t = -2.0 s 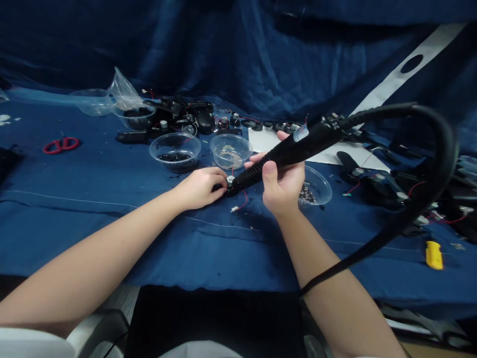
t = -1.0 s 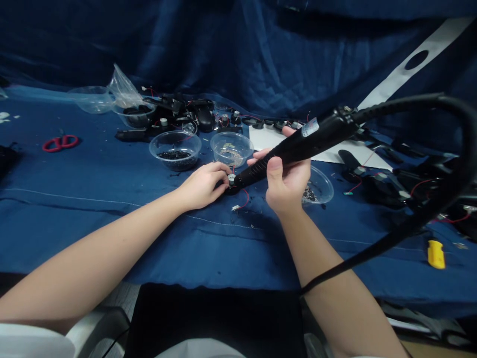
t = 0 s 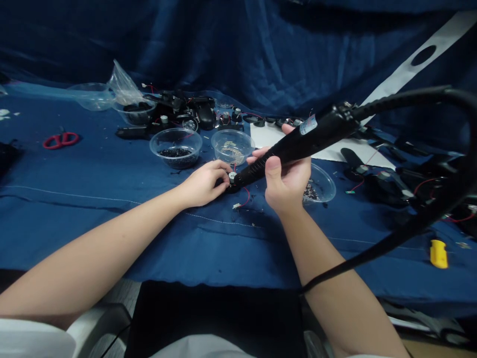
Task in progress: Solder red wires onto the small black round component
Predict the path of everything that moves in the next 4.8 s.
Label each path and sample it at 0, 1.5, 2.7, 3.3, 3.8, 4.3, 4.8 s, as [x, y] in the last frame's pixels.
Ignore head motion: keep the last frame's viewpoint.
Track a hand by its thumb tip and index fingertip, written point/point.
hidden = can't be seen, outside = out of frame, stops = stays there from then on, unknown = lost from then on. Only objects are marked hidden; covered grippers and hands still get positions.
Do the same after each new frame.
black corded electric hand tool: [295, 145] [264, 125] [269, 125] [272, 125] [270, 124] stops
left hand: [228, 183]/[227, 187] [225, 185]/[227, 188] [228, 186]/[231, 187] [228, 187]/[229, 187] [225, 187]/[231, 187] [224, 189]/[232, 172] [228, 192]/[232, 176]
right hand: [266, 160]/[282, 127] [236, 143]/[250, 117] [244, 141]/[254, 116] [245, 137]/[252, 123] [245, 137]/[251, 120] [243, 137]/[247, 121] [241, 142]/[247, 121]

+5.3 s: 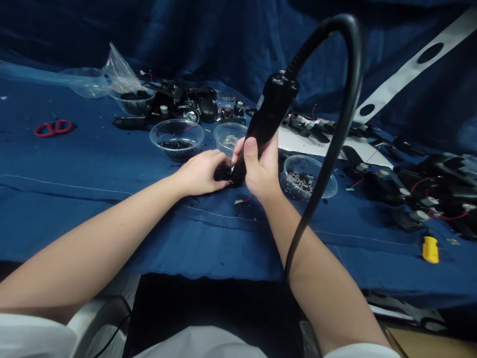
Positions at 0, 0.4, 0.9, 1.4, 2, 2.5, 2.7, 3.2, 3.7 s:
black corded electric hand tool: [265, 124] [272, 127] [278, 132] [291, 131] [307, 129] [293, 129] [304, 127] [299, 128] [299, 128]
left hand: [227, 183]/[229, 170] [229, 182]/[231, 184] stops
right hand: [248, 139]/[247, 131] [257, 139]/[256, 130] [267, 136]/[262, 138] [284, 131]/[277, 132] [298, 132]/[290, 121] [281, 136]/[279, 121] [288, 136]/[283, 122] [282, 138]/[285, 113] [281, 140]/[285, 114]

